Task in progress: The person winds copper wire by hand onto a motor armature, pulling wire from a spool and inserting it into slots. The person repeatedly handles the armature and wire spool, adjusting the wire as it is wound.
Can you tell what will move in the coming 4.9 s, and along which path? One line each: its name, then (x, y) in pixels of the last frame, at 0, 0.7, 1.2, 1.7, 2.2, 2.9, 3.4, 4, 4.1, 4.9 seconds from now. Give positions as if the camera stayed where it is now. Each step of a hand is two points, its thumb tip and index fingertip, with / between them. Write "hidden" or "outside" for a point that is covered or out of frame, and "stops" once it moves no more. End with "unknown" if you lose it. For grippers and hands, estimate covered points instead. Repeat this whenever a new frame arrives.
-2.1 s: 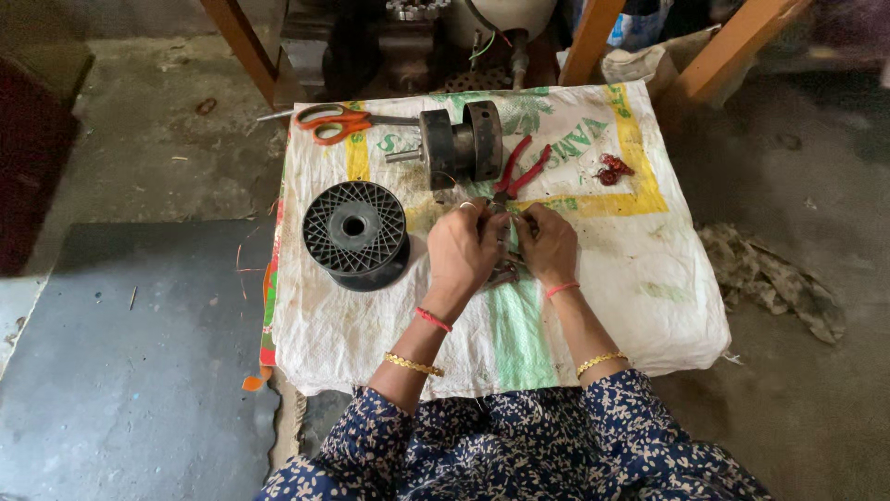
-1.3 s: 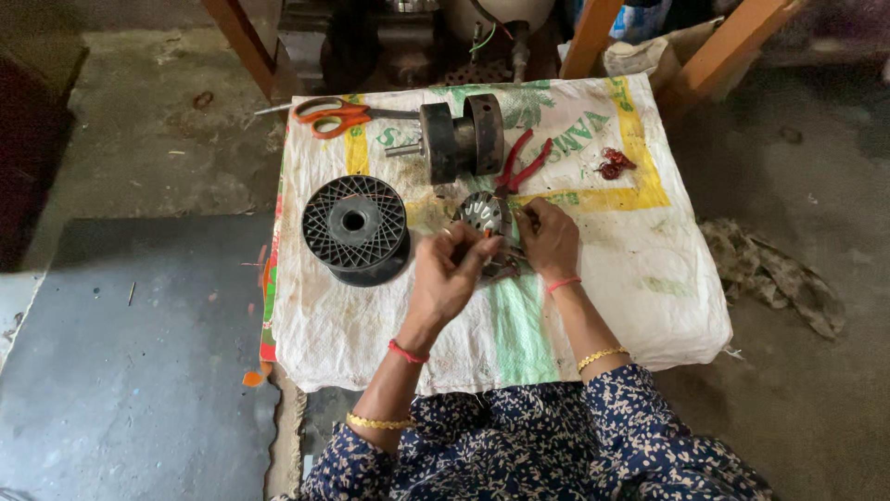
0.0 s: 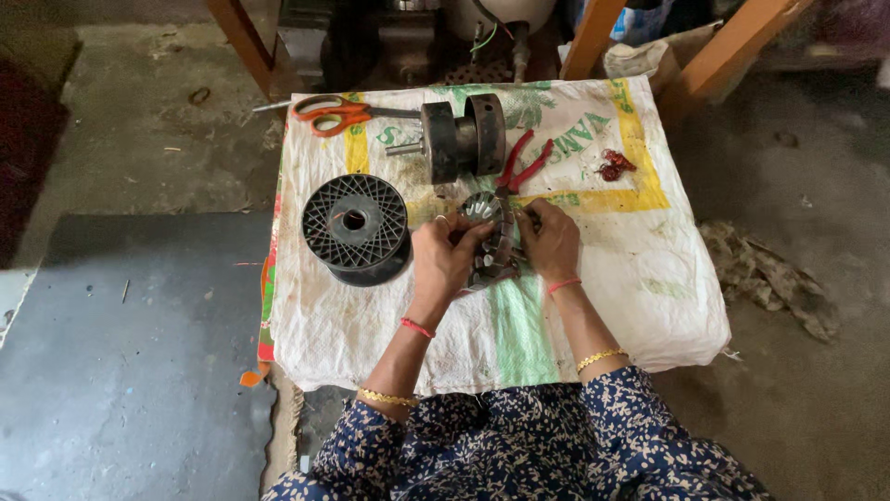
thin copper wire: (417, 216) (420, 251) (418, 249) (408, 246) (422, 240) (443, 199) (454, 201) (453, 223) (452, 246) (439, 238)
left hand: (484, 227)/(478, 226) (519, 229)/(508, 228) (515, 253)/(510, 254) (519, 271)/(511, 280) (386, 215)/(403, 213) (490, 220)/(484, 228) (518, 216)/(505, 221) (516, 257)/(515, 257) (468, 246)/(467, 256) (519, 267)/(512, 263)

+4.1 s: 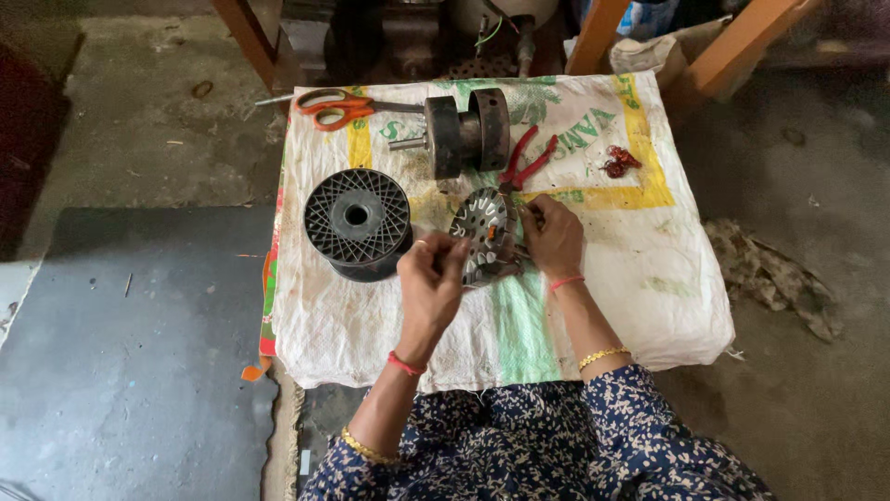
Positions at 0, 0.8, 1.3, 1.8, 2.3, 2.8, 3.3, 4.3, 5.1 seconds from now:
thin copper wire: (452, 242) (439, 235) (451, 225) (440, 226) (473, 220) (445, 193) (456, 202) (466, 253) (486, 237)
left hand: (469, 243)/(467, 253) (519, 264)/(513, 260) (525, 248)/(514, 248) (421, 192)/(421, 203) (486, 223)/(486, 219) (493, 210)/(482, 221) (517, 236)/(513, 235) (506, 256)/(492, 242) (502, 247)/(496, 246)

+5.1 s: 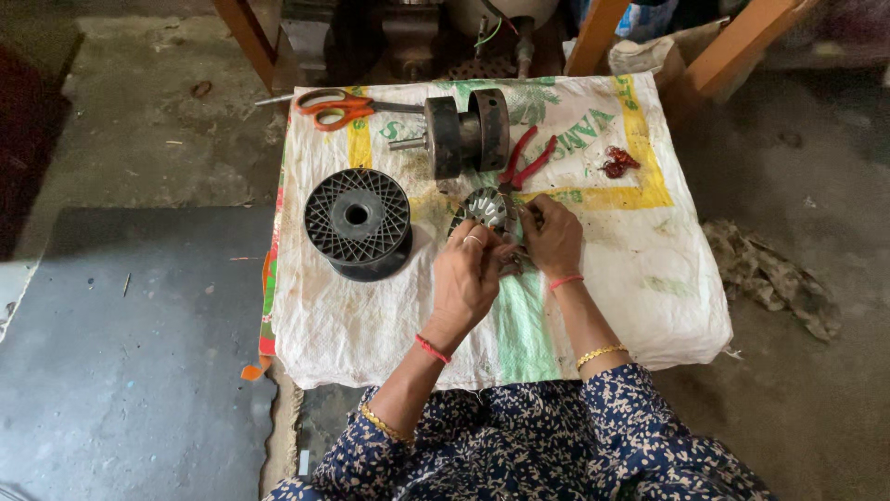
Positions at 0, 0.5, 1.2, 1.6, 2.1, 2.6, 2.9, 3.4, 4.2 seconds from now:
thin copper wire: (487, 237) (455, 207) (477, 214) (458, 150) (482, 191) (468, 198) (422, 193) (447, 200) (454, 172)
slotted metal motor armature: (484, 230) (488, 234) (491, 235) (498, 242) (479, 235) (487, 237) (481, 236) (490, 235) (478, 232)
left hand: (503, 247)/(497, 245) (470, 207)/(465, 214) (490, 216)/(488, 215) (513, 201)/(500, 209) (551, 246)/(545, 237) (475, 201)/(473, 215) (426, 193)/(429, 207) (484, 218)/(480, 220) (542, 250)/(532, 249)

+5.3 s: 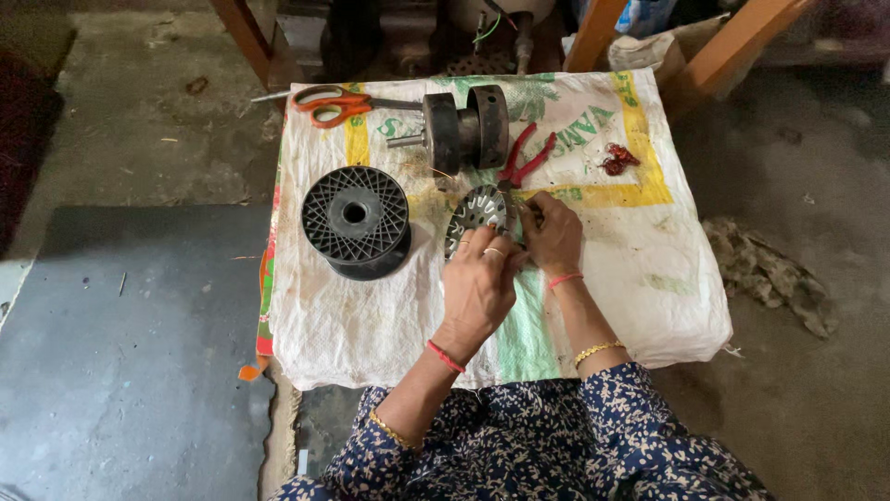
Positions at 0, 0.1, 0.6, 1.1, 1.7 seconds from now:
thin copper wire: (452, 181) (458, 168) (460, 214) (440, 143) (466, 111)
slotted metal motor armature: (480, 227) (481, 228) (487, 234) (485, 234) (495, 240)
left hand: (514, 257)/(510, 254) (508, 250)/(500, 248) (471, 216)/(467, 221) (473, 183)/(458, 173) (511, 211)/(514, 202)

